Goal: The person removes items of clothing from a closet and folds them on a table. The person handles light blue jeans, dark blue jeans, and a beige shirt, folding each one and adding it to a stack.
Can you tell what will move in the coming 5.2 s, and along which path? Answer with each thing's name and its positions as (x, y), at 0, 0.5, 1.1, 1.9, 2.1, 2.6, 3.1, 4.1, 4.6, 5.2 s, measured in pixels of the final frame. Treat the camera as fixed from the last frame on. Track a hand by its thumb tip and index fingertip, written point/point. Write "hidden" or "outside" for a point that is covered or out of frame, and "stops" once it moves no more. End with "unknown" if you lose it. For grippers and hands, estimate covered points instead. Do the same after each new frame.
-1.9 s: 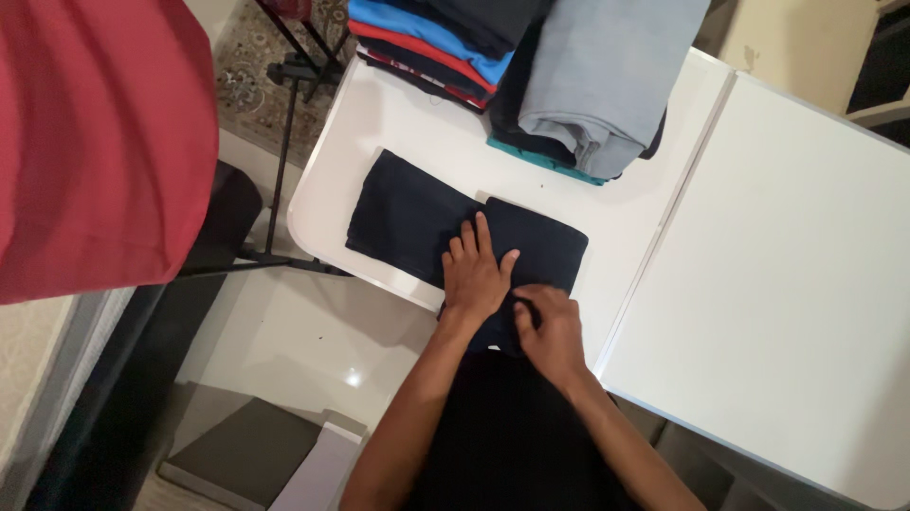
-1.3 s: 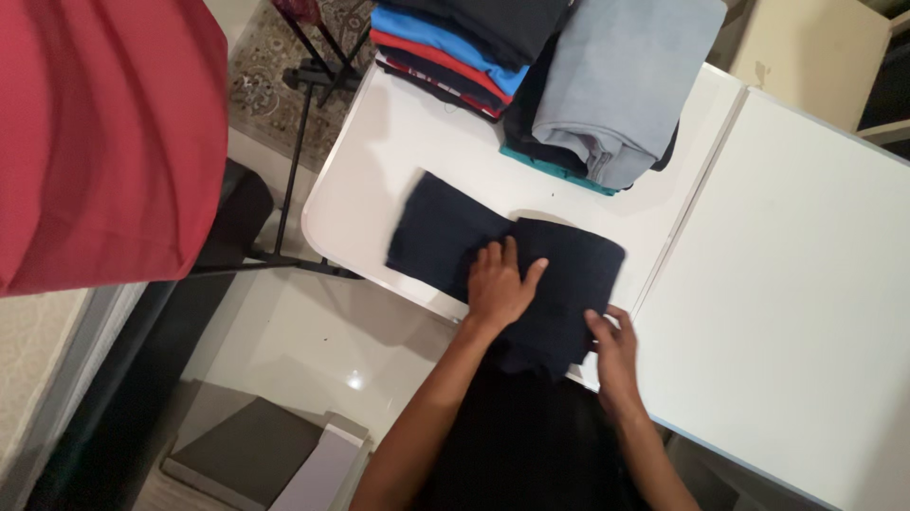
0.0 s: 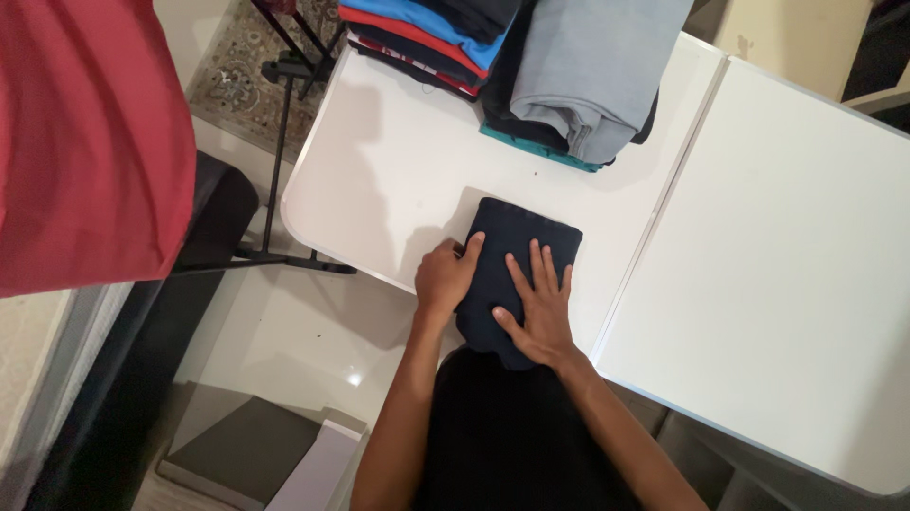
dark blue jeans: (518, 280) (514, 288) (499, 305) (491, 323) (514, 319) (567, 173) (519, 13) (504, 10) (502, 8) (498, 1)
left hand: (479, 239)/(461, 255) (523, 257)/(492, 208) (466, 251)/(450, 268) (453, 306)/(452, 293) (459, 286)/(478, 288) (520, 133)/(508, 108) outside (538, 3)/outside (535, 7)/outside (574, 26)/outside
right hand: (491, 308)/(509, 255) (511, 289)/(540, 248) (503, 306)/(564, 278) (524, 332)/(531, 294) (556, 327)/(558, 284) (622, 189)/(617, 144) (560, 1)/outside outside (559, 12)/(579, 4) (527, 191)/(545, 169)

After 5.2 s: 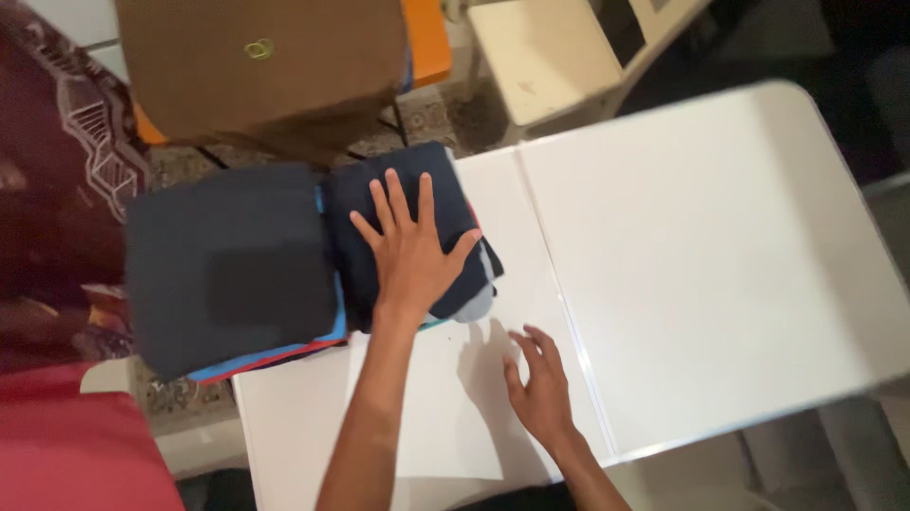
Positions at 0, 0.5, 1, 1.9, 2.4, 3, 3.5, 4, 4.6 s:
left hand: (476, 232)/(421, 176) outside/(655, 488) outside outside outside outside outside outside outside
right hand: (509, 358)/(513, 330) (608, 499)/(609, 480) outside outside outside outside outside outside outside

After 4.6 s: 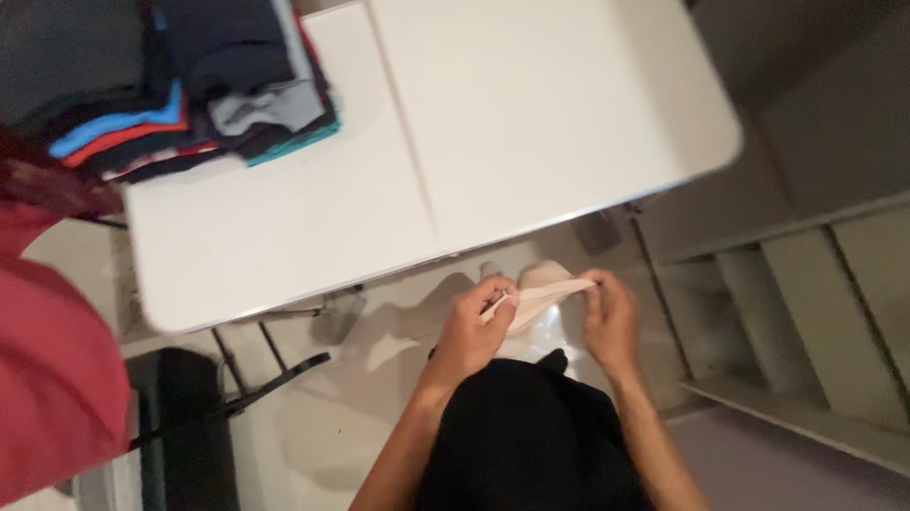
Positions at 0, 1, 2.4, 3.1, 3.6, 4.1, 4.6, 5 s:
beige shirt: (537, 295) (281, 223) (275, 203) (481, 177) (481, 163) (489, 141) (480, 128) (478, 114)
left hand: (513, 300)/(516, 299) (202, 246)/(218, 249) (128, 163)/(116, 170) (461, 219)/(420, 198) (458, 217)/(424, 184) (447, 215)/(409, 194) (377, 223)/(376, 219) (302, 96)/(309, 83)
right hand: (586, 283)/(580, 277) (472, 168)/(480, 167) (505, 175)/(496, 181) (583, 156)/(583, 162) (483, 239)/(481, 218) (470, 168)/(472, 129) (486, 113)/(500, 74) (531, 87)/(562, 53)

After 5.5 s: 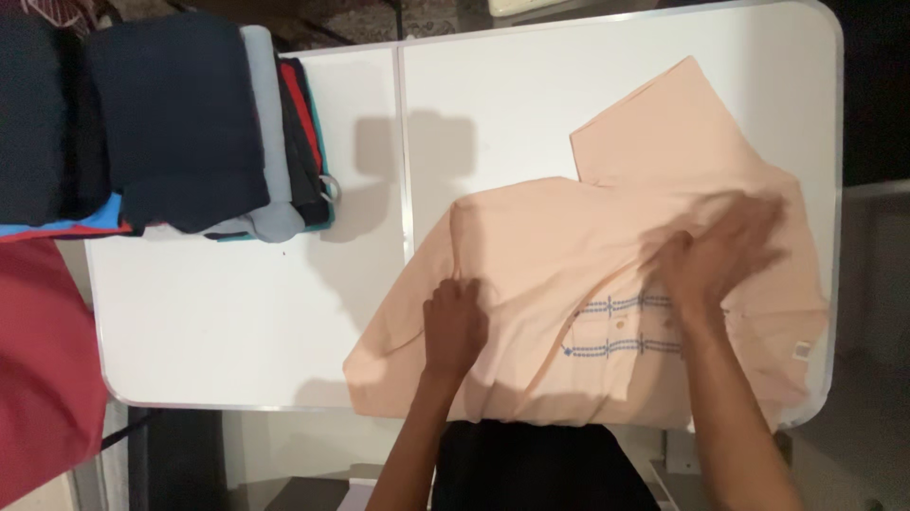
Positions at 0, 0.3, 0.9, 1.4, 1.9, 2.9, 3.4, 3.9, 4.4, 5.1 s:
beige shirt: (590, 291) (576, 294) (567, 290) (543, 275) (518, 186) (567, 218) (572, 241) (570, 258) (566, 269) (577, 260)
left hand: (475, 313)/(474, 284) (410, 315)/(410, 281) (445, 296)/(411, 265) (412, 226)/(382, 186) (381, 114)/(349, 70) (425, 372)/(392, 342) (399, 398)/(399, 375) (385, 395)/(393, 385) (374, 358)/(377, 352) (375, 338)/(357, 315)
right hand: (676, 230)/(735, 197) (607, 198)/(635, 160) (601, 185)/(635, 144) (600, 167)/(638, 129) (570, 39)/outside (743, 396)/(777, 408) (666, 445)/(673, 442) (780, 466)/(772, 453) (877, 376)/(871, 357) (793, 335)/(814, 324)

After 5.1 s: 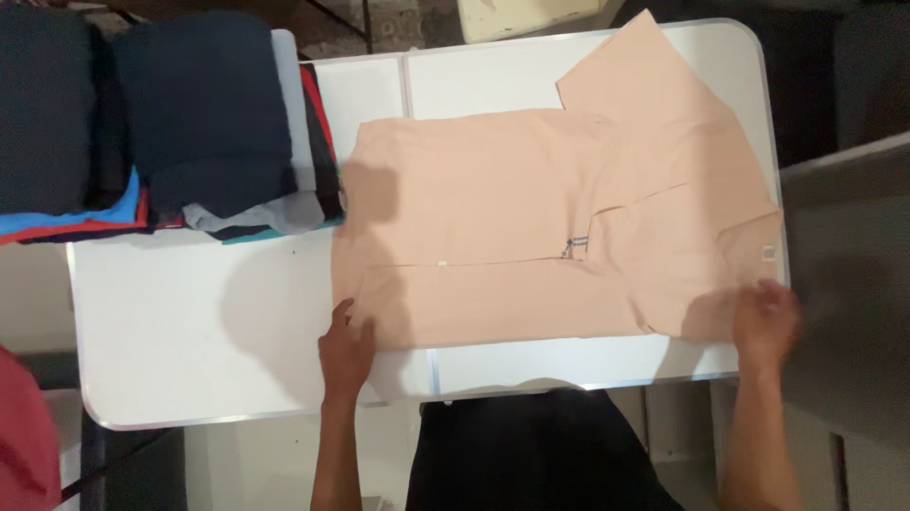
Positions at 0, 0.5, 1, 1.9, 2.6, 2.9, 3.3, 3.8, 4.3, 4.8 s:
beige shirt: (562, 234) (552, 232) (559, 254) (514, 305) (528, 287) (537, 266) (536, 254) (535, 225) (508, 232) (541, 221)
left hand: (372, 321)/(351, 301) (341, 340)/(335, 328) (354, 351)/(349, 342) (347, 401)/(343, 403) (330, 347)/(314, 338) (359, 331)/(320, 320) (352, 328)/(316, 319) (348, 333)/(320, 322) (312, 353)/(306, 345) (319, 342)/(309, 331)
right hand: (746, 289)/(761, 279) (748, 292)/(749, 296) (746, 309)/(756, 307) (630, 259)/(633, 254) (660, 226)/(661, 221) (653, 211)/(650, 210) (669, 199)/(674, 187) (713, 269)/(720, 263) (706, 274)/(713, 272) (737, 284)/(746, 283)

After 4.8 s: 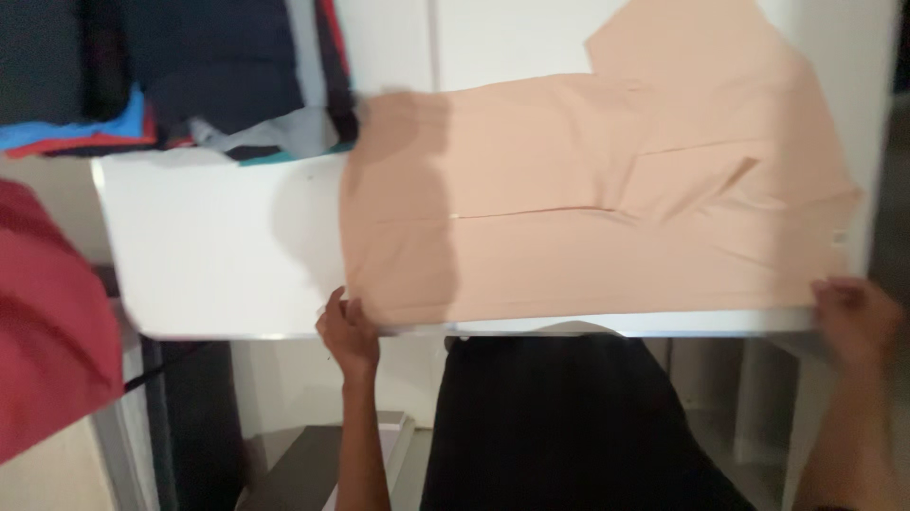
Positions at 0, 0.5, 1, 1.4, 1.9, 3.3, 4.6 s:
beige shirt: (597, 199) (603, 214) (580, 237) (563, 244) (587, 290) (552, 332) (567, 298)
left hand: (354, 302)/(345, 291) (377, 288)/(373, 267) (407, 179)/(418, 136) (386, 197)/(395, 186) (398, 294)/(411, 272) (381, 381)/(401, 345) (422, 307)/(386, 274)
right hand: (819, 290)/(830, 290) (804, 242)/(811, 238) (650, 99)/(642, 49) (663, 107)/(665, 93) (719, 348)/(714, 316) (712, 435)/(700, 410) (650, 247)/(680, 211)

